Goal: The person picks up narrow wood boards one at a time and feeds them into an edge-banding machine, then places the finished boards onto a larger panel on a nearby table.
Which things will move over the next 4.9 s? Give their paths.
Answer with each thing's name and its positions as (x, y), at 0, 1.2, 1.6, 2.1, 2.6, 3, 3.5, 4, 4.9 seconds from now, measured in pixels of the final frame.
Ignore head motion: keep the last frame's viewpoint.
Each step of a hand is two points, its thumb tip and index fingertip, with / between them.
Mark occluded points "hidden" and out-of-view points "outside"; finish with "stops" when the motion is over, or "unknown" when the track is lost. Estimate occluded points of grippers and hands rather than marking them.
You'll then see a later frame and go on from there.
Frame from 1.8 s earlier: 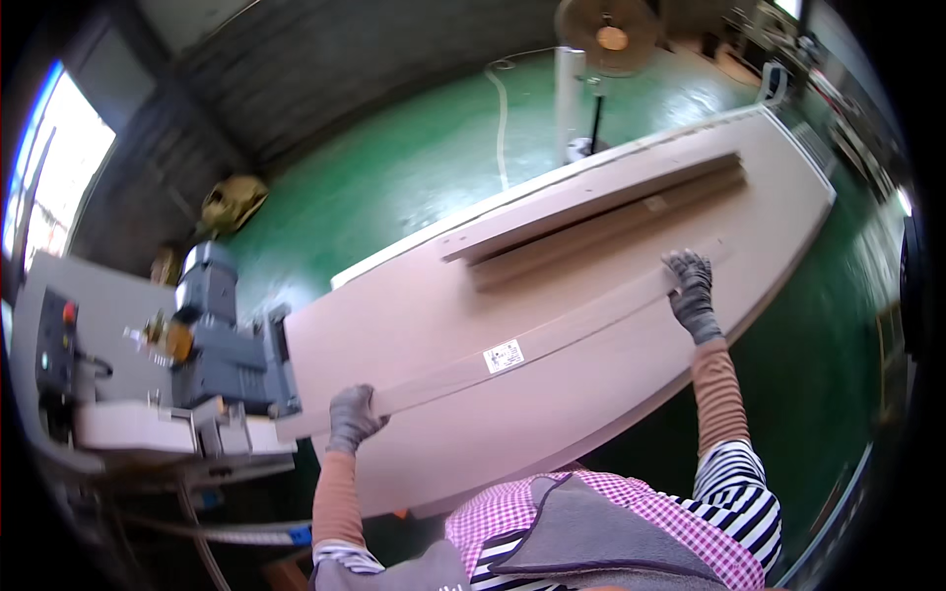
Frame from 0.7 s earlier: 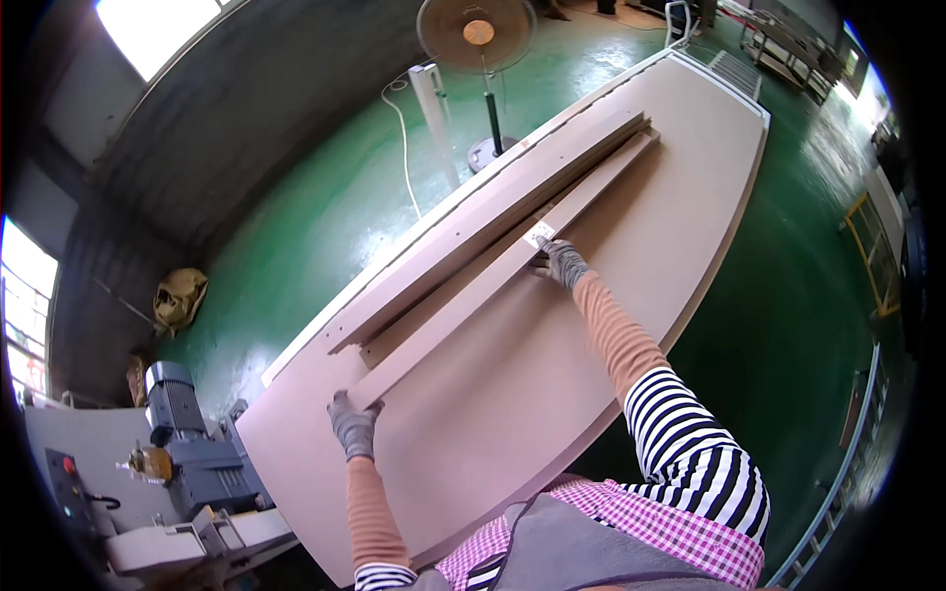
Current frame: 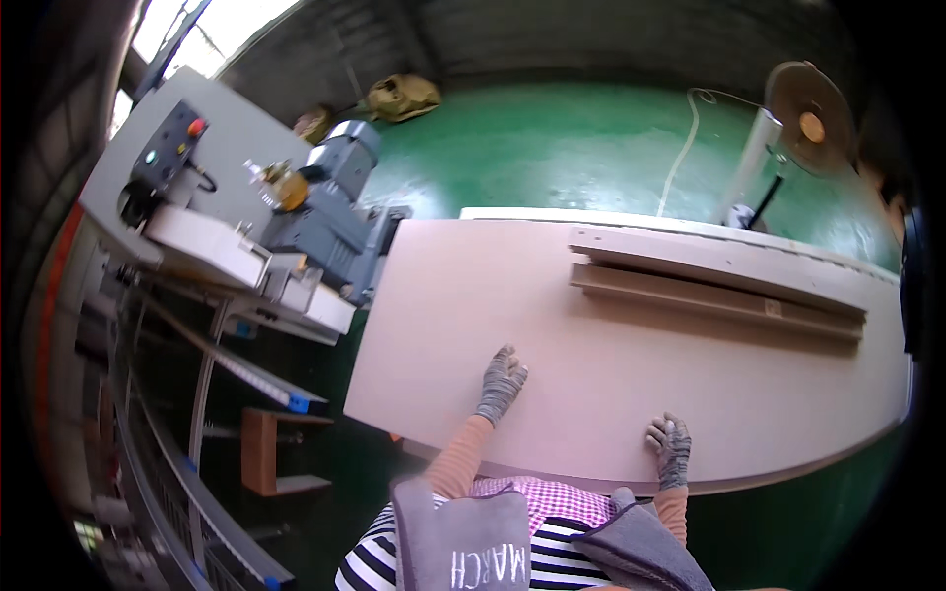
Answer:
long grooved wood strip: hidden hidden hidden (170, 323) (170, 323) (170, 323) (213, 307) (219, 313) (250, 309)
left hand: (520, 367)/(506, 344) (290, 376)/(268, 369) (293, 375)/(274, 369) (291, 377)/(277, 372) (291, 378)/(278, 372) (291, 379)/(277, 373) (291, 379)/(279, 373) (298, 377)/(281, 364) (377, 292)/(365, 252)
right hand: (670, 418)/(665, 412) (476, 376)/(475, 370) (466, 381)/(463, 376) (467, 382)/(467, 377) (447, 359)/(449, 349) (374, 311)/(365, 282) (368, 298)/(354, 266) (443, 282)/(426, 263) (610, 299)/(584, 267)

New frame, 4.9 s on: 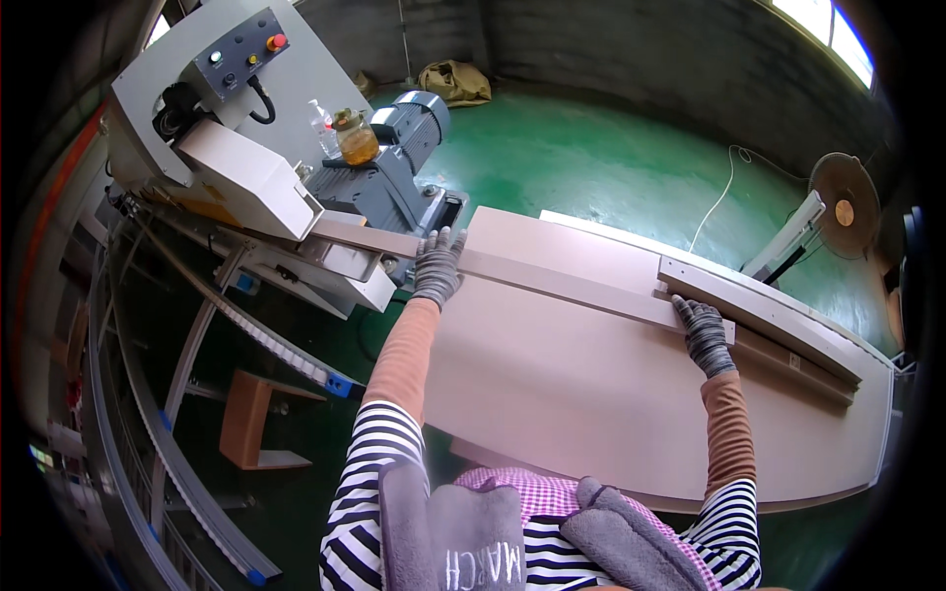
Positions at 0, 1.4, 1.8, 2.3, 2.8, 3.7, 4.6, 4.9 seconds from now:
long grooved wood strip: (495, 269) (736, 413) (736, 447) (730, 458) (667, 438) (700, 406) (744, 390) (744, 390)
left hand: (461, 275)/(461, 230) (677, 399)/(698, 380) (632, 406)/(621, 393) (646, 448)/(642, 418) (477, 425)/(471, 365) (502, 351)/(492, 337) (523, 536)/(534, 511) (454, 457)/(454, 430)
right hand: (691, 331)/(678, 299) (728, 407)/(719, 399) (748, 437)/(734, 446) (727, 442)/(723, 433) (763, 443)/(760, 431) (726, 416)/(725, 414) (661, 397)/(658, 389) (547, 352)/(558, 320)

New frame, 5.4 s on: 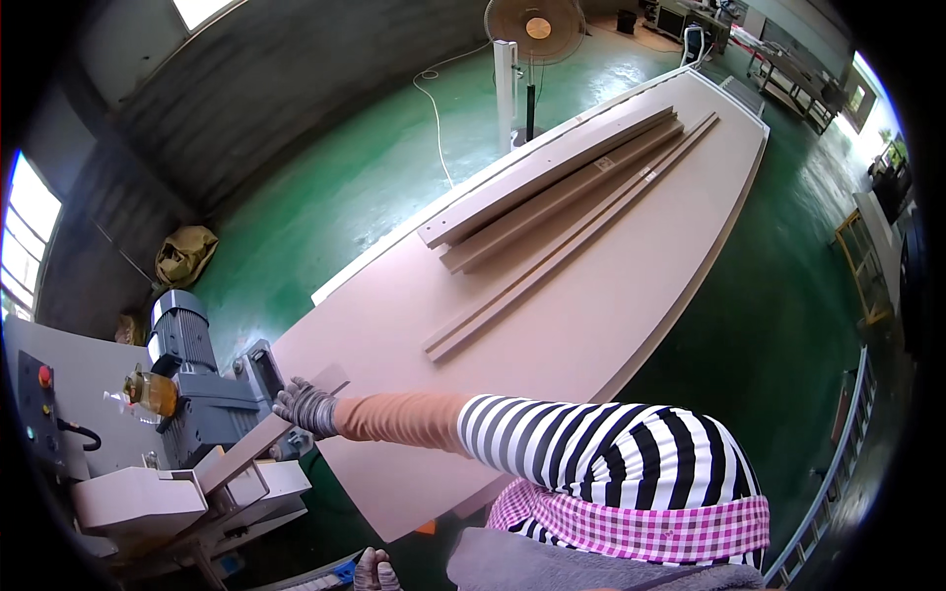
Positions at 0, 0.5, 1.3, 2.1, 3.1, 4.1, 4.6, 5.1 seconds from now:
long grooved wood strip: (270, 430) (280, 414) (291, 427) (361, 360) (543, 350) (605, 233) (596, 207) (597, 207)
left hand: (386, 565)/(375, 554) (405, 542)/(391, 531) (321, 408)/(280, 383) (335, 398)/(318, 382) (548, 363)/(523, 340) (493, 365)/(468, 345) (518, 291)/(499, 261) (458, 350)/(436, 331)
right hand: (316, 437)/(279, 409) (357, 355)/(339, 351) (477, 258)/(445, 256) (583, 184)/(566, 170) (629, 269)/(611, 276) (611, 222)/(606, 222) (612, 276)/(603, 280) (610, 309)/(599, 316)

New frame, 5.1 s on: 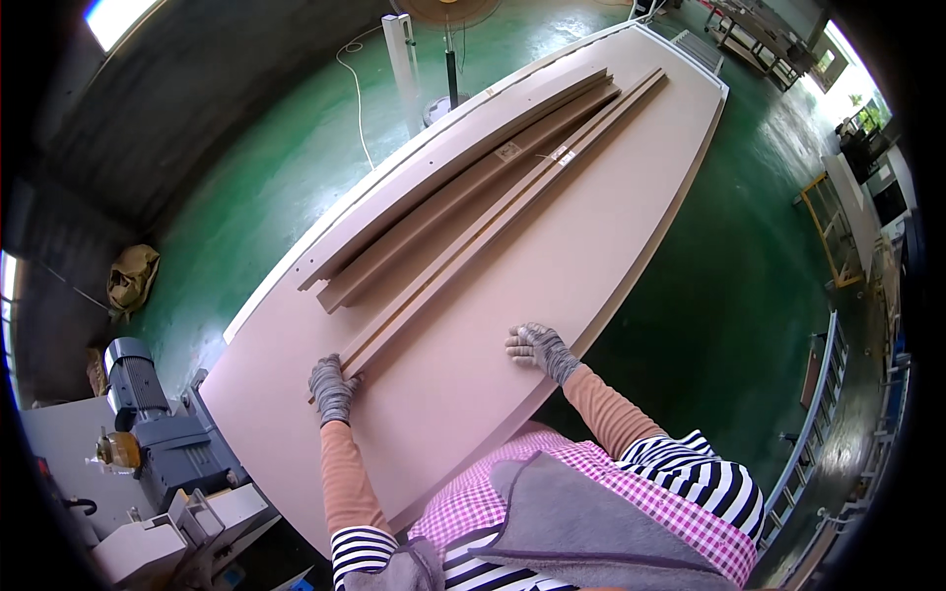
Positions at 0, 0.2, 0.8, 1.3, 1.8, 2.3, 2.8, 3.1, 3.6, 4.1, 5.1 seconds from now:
long grooved wood strip: (501, 223) (507, 220) (558, 191) (548, 187) stops
long grooved wood strip: (497, 217) (503, 214) (553, 185) (542, 180) stops
left hand: (361, 379)/(337, 360) (374, 378)/(351, 359) (441, 334)/(413, 299) (413, 372)/(382, 345) unknown
right hand: (523, 327)/(514, 330) (523, 326)/(513, 330) (520, 326)/(511, 331) (518, 323)/(509, 328) (518, 322)/(509, 327) (516, 321)/(508, 327) (517, 322)/(508, 325) (516, 321)/(507, 325) (516, 319)/(507, 325) (510, 320)/(503, 324) (531, 291)/(523, 295)

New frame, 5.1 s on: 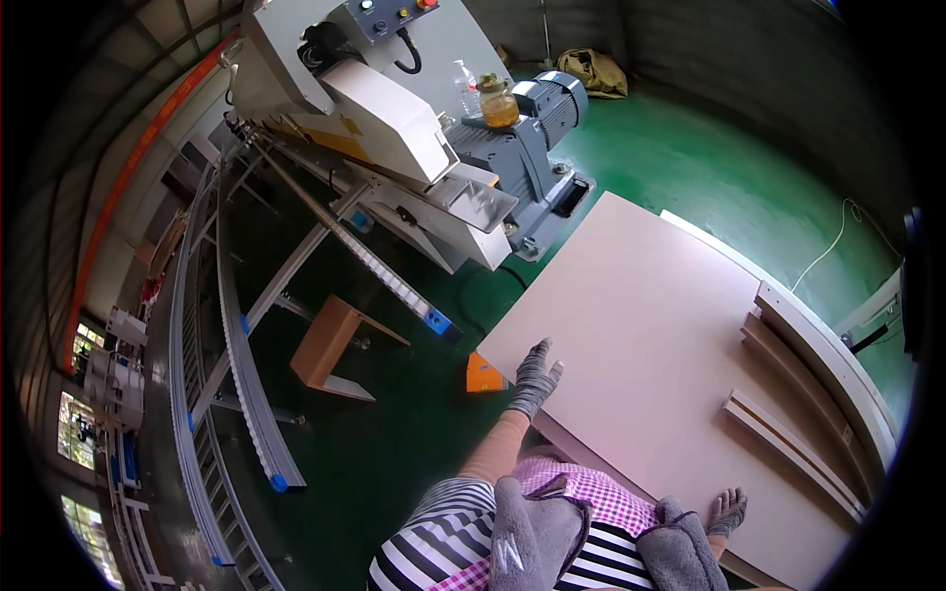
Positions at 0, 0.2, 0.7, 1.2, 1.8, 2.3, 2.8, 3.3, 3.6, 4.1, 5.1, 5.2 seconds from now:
long grooved wood strip: (801, 465) (801, 465) (801, 465) (801, 465) (808, 478) (825, 477) (837, 473) (844, 460) (840, 451) (828, 444) stops
long grooved wood strip: (806, 457) (806, 457) (806, 457) (806, 457) (812, 472) (830, 471) (841, 467) (848, 455) (844, 445) (833, 436) stops
left hand: (560, 364)/(550, 339) (534, 364)/(523, 340) (516, 335)/(493, 306) (527, 348)/(518, 323) (676, 381)/(679, 359) (709, 387)/(721, 354) (722, 380)/(731, 349) (734, 380)/(742, 348) (731, 385)/(741, 350) (613, 390)/(611, 369) (664, 447)/(709, 407) (674, 447)/(720, 407)
right hand: (747, 494)/(740, 488) (749, 493)/(741, 487) (747, 501)/(741, 496) (759, 488)/(755, 489) (801, 458)/(800, 479) (797, 436)/(798, 456) (802, 431)/(803, 453) (810, 426)/(812, 449) (812, 428)/(809, 438) (809, 444)/(812, 445) (741, 460)/(753, 455) (742, 462)/(754, 458)

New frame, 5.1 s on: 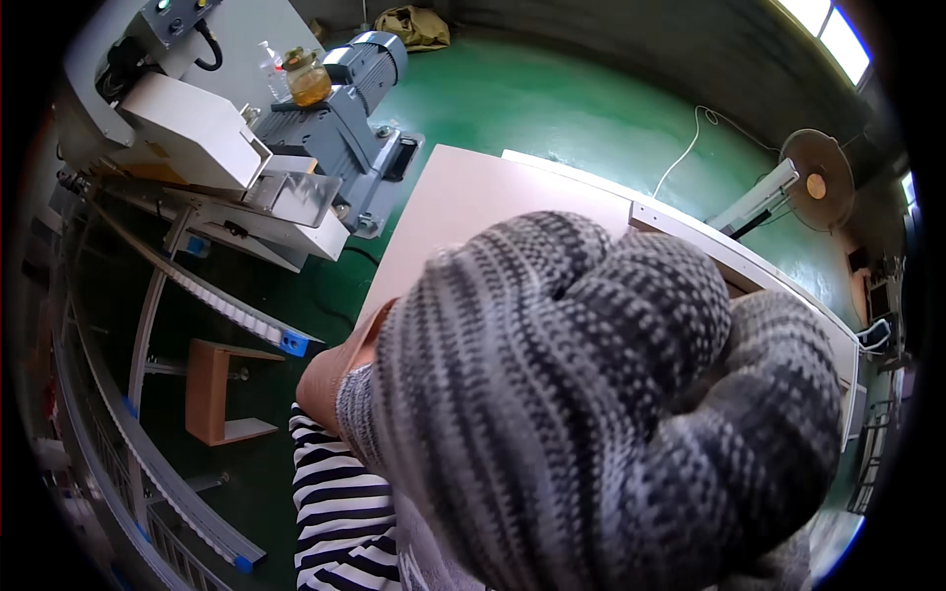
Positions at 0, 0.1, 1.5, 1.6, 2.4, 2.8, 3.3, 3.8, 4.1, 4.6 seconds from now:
left hand: (629, 477)/(680, 426) (644, 475)/(696, 426) (404, 292)/(398, 262) (405, 293)/(399, 261) (402, 291)/(395, 254) (402, 295)/(395, 259) (389, 324)/(382, 294) (416, 339)/(410, 311) (422, 359)/(413, 331) (421, 440)/(404, 417)

